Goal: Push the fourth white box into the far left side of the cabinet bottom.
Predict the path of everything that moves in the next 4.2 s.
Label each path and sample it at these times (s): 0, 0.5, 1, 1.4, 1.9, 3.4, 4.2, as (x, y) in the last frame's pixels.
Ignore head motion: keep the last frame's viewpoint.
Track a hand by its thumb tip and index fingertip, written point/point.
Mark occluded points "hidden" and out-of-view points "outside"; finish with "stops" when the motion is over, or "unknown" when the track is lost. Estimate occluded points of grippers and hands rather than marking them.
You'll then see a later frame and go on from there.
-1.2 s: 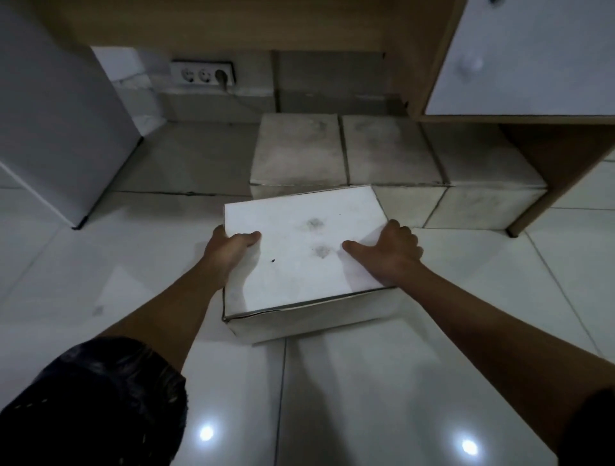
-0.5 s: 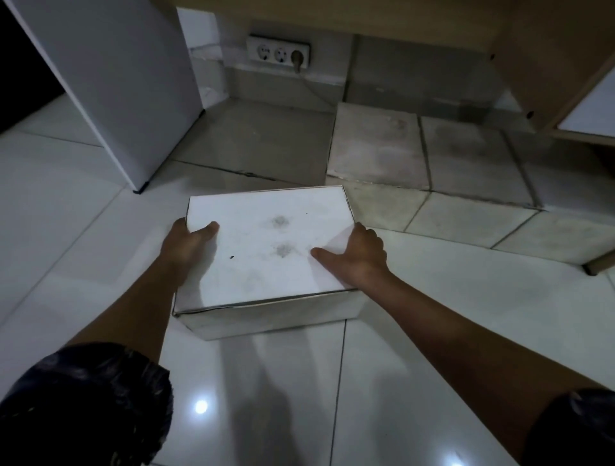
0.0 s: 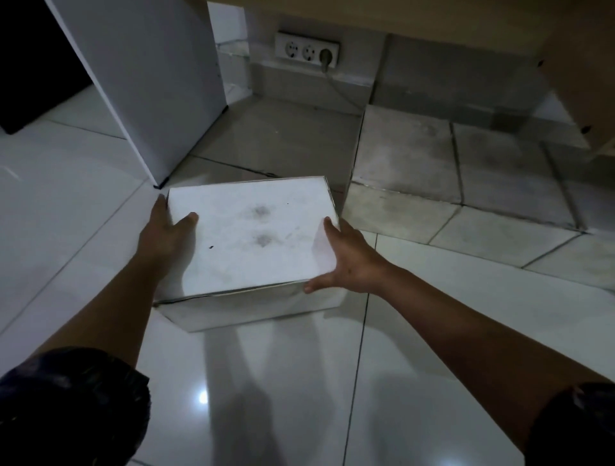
white cardboard box: (250, 248) (252, 215) (249, 206) (267, 203) (284, 198) (312, 148) (314, 143)
left hand: (196, 210)/(168, 199) (187, 202)/(146, 195) (186, 202)/(143, 202) (222, 217)/(173, 215) (296, 260)/(265, 221) (334, 194)/(319, 161) (340, 189)/(326, 166)
right hand: (302, 291)/(325, 215) (316, 223)/(319, 209) (276, 261)/(287, 216) (293, 262)/(311, 215) (341, 254)/(357, 206) (389, 250)/(411, 189) (420, 234)/(439, 189)

